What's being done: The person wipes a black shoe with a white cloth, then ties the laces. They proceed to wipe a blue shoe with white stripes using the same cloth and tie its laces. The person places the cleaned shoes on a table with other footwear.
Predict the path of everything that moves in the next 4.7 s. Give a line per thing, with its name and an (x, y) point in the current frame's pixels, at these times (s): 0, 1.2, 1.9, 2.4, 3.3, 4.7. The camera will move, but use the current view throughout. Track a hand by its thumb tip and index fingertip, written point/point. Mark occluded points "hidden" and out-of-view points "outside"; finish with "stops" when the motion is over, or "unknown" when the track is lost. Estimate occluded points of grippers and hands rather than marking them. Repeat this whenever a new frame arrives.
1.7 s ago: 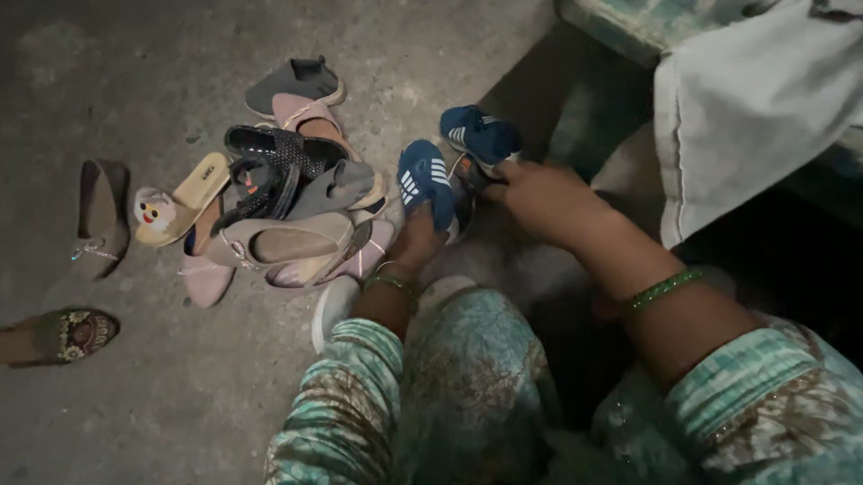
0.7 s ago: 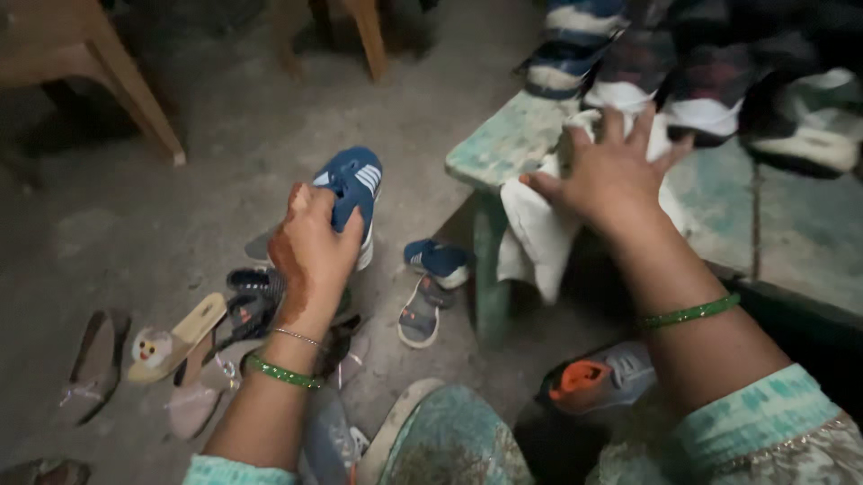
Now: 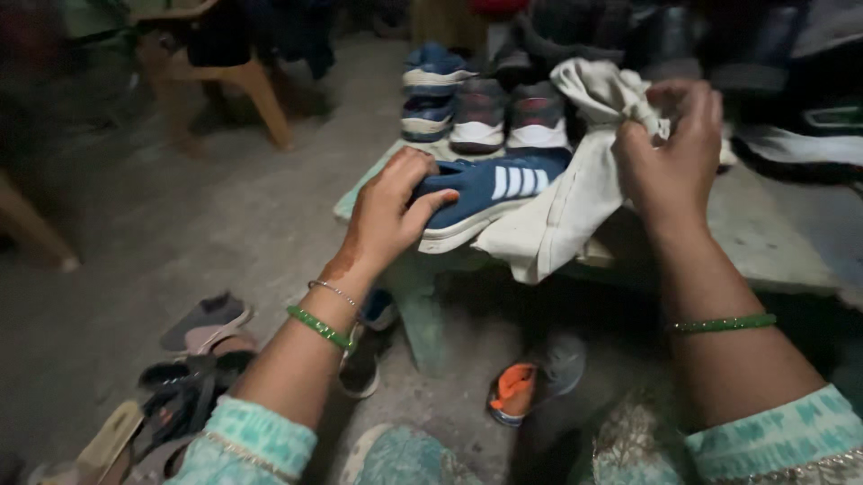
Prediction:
blue sneaker with white stripes: (488, 191) (498, 188) (490, 192) (494, 190) (480, 186) (468, 179)
white cloth: (580, 168) (565, 241) (558, 253) (578, 248) (527, 239) (489, 244)
left hand: (452, 198)/(432, 179) (488, 221)/(467, 149) (483, 226)/(465, 156) (484, 225)/(468, 157) (485, 224)/(462, 151) (468, 210)/(437, 127)
right hand: (635, 129)/(657, 99) (543, 162)/(547, 144) (526, 170)/(517, 155) (545, 170)/(548, 148) (481, 146)/(467, 124) (503, 176)/(497, 132)

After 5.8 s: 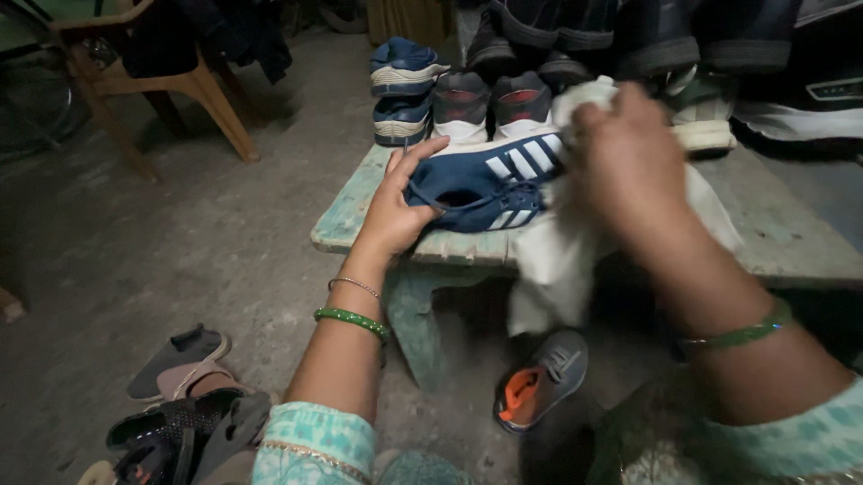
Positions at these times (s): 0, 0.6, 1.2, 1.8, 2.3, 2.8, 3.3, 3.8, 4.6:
blue sneaker with white stripes: (502, 181) (557, 176) (489, 186) (476, 184) (557, 177) (443, 196) (487, 183) (501, 175) (486, 193)
white cloth: (566, 236) (459, 237) (575, 245) (518, 236) (481, 262) (478, 262) (530, 247) (546, 235) (526, 256)
left hand: (450, 210)/(446, 136) (429, 177)/(428, 156) (431, 216)/(441, 153) (430, 210)/(440, 152) (430, 193)/(388, 120) (433, 202)/(387, 121) (431, 206)/(436, 152) (458, 208)/(429, 146) (474, 230)/(448, 172)
right hand: (576, 138)/(585, 121) (393, 198)/(379, 162) (558, 156)/(563, 114) (549, 165)/(536, 122) (409, 197)/(406, 169) (476, 188)/(463, 159) (560, 180)/(572, 123) (602, 159)/(612, 145) (561, 179)/(550, 146)

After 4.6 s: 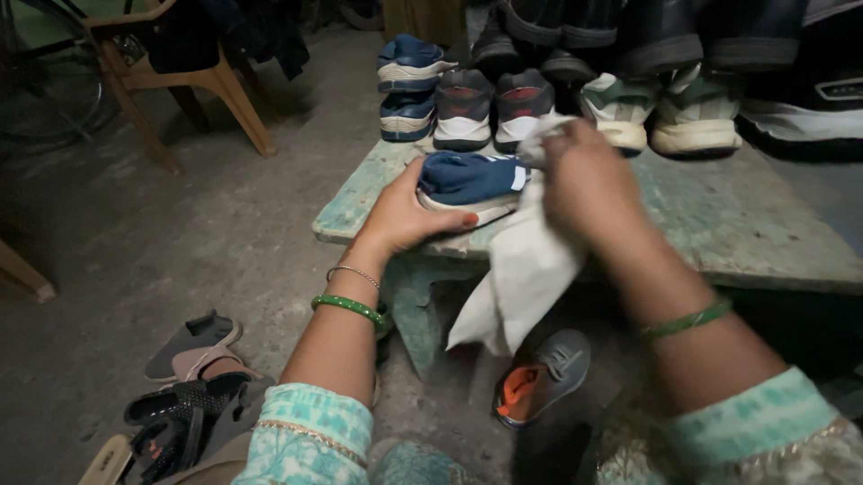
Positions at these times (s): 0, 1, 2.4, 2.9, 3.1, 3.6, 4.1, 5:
blue sneaker with white stripes: (485, 186) (497, 169) (590, 190) (628, 174) (603, 182) (433, 186) (605, 184) (468, 187)
white cloth: (526, 249) (588, 227) (506, 174) (517, 173) (494, 250) (525, 231) (492, 250) (562, 236)
left hand: (473, 222)/(450, 166) (421, 176)/(427, 167) (444, 205)/(435, 162) (466, 234)/(433, 136) (464, 232)/(428, 128) (464, 236)/(427, 135) (451, 226)/(435, 146) (480, 236)/(458, 162)
right hand: (561, 173)/(550, 141) (611, 149)/(623, 126) (407, 200)/(410, 187) (520, 245)/(489, 240) (463, 234)/(447, 225) (555, 235)/(500, 230) (447, 225)/(425, 196) (485, 149)/(484, 147)

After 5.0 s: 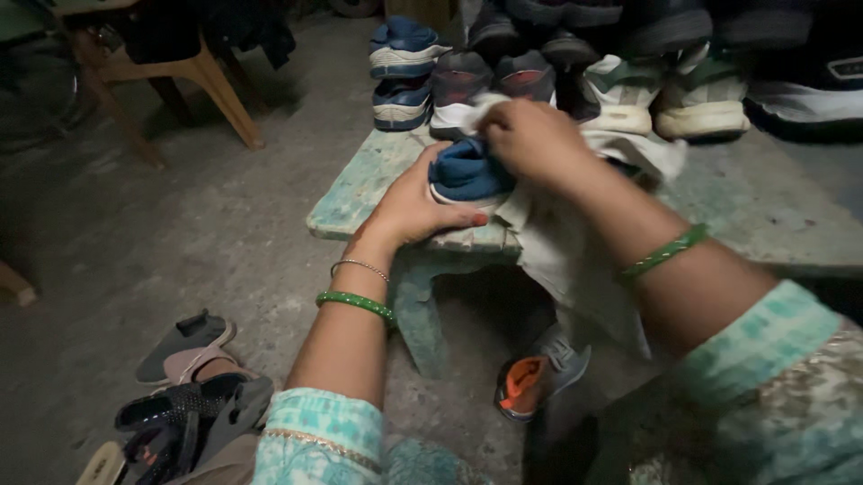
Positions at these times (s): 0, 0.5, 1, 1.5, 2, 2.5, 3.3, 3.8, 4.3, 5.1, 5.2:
blue sneaker with white stripes: (469, 172) (516, 175) (506, 174) (506, 180) (506, 180) (527, 172) (514, 179) (526, 175) (522, 180) (530, 175) (532, 173)
white cloth: (566, 222) (587, 238) (595, 228) (739, 159) stops
left hand: (482, 224)/(458, 147) (474, 223)/(448, 143) (465, 223)/(444, 140) (472, 150)/(470, 122) (477, 54)/(482, 33) (492, 84)/(461, 109) (482, 128)/(486, 129) (491, 109)/(488, 108) (492, 89)/(489, 128) (507, 87)/(493, 92) (511, 90)/(494, 98)
right hand: (486, 132)/(484, 131) (593, 142)/(596, 143) (588, 153)/(586, 141) (528, 153)/(517, 121) (526, 149)/(518, 149) (593, 67)/(601, 62) (532, 155)/(524, 146) (545, 104)/(542, 107) (540, 105)/(544, 114) (547, 93)/(546, 103) (546, 94)/(545, 104)

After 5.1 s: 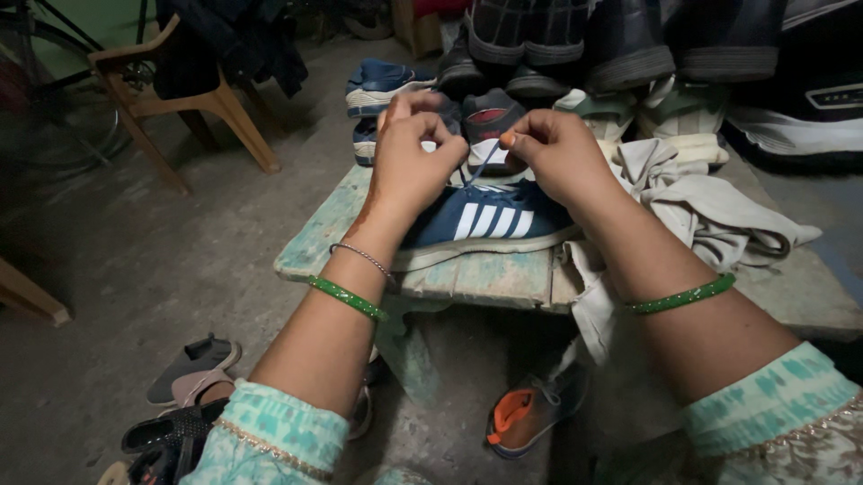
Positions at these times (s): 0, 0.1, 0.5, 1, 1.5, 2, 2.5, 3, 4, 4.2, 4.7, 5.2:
left hand: (457, 138)/(443, 143) (460, 142)/(442, 150) (454, 129)/(460, 125) (464, 147)/(479, 139) (466, 160)/(477, 150) (485, 170)/(480, 177) (475, 168)/(475, 158) (467, 173)/(461, 164) (460, 171)/(463, 160) (464, 172)/(465, 163) (470, 172)/(461, 154) (434, 179)/(426, 180)
right hand: (506, 138)/(506, 147) (505, 140)/(506, 148) (505, 141)/(505, 143) (499, 191)/(491, 187) (505, 157)/(495, 152) (496, 144)/(482, 129) (492, 161)/(485, 142) (482, 190)/(479, 145) (487, 161)/(468, 146) (486, 178)/(466, 153) (486, 180)/(481, 175) (505, 185)/(509, 182)

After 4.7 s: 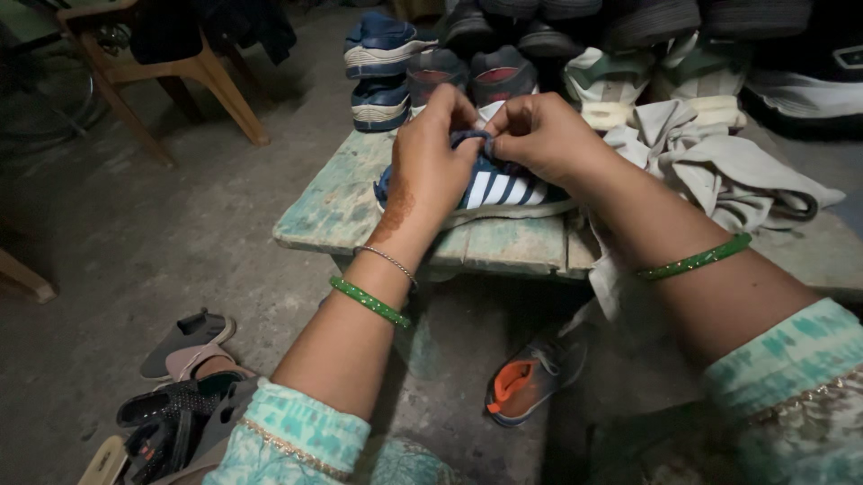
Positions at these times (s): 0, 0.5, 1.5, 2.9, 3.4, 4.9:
blue sneaker with white stripes: (491, 187) (486, 186) (493, 180) (499, 183) (436, 187) (458, 170)
white cloth: (712, 175) (712, 175) (712, 175) (639, 261) (522, 241) (500, 234)
left hand: (477, 138)/(469, 118) (439, 146)/(430, 146) (454, 87)/(451, 115) (480, 122)/(448, 124) (438, 233)/(422, 152) (450, 233)/(431, 156)
right hand: (493, 148)/(487, 143) (513, 154)/(517, 151) (499, 103)/(501, 85) (641, 196)/(636, 165) (469, 194)/(456, 152) (524, 124)/(540, 81)

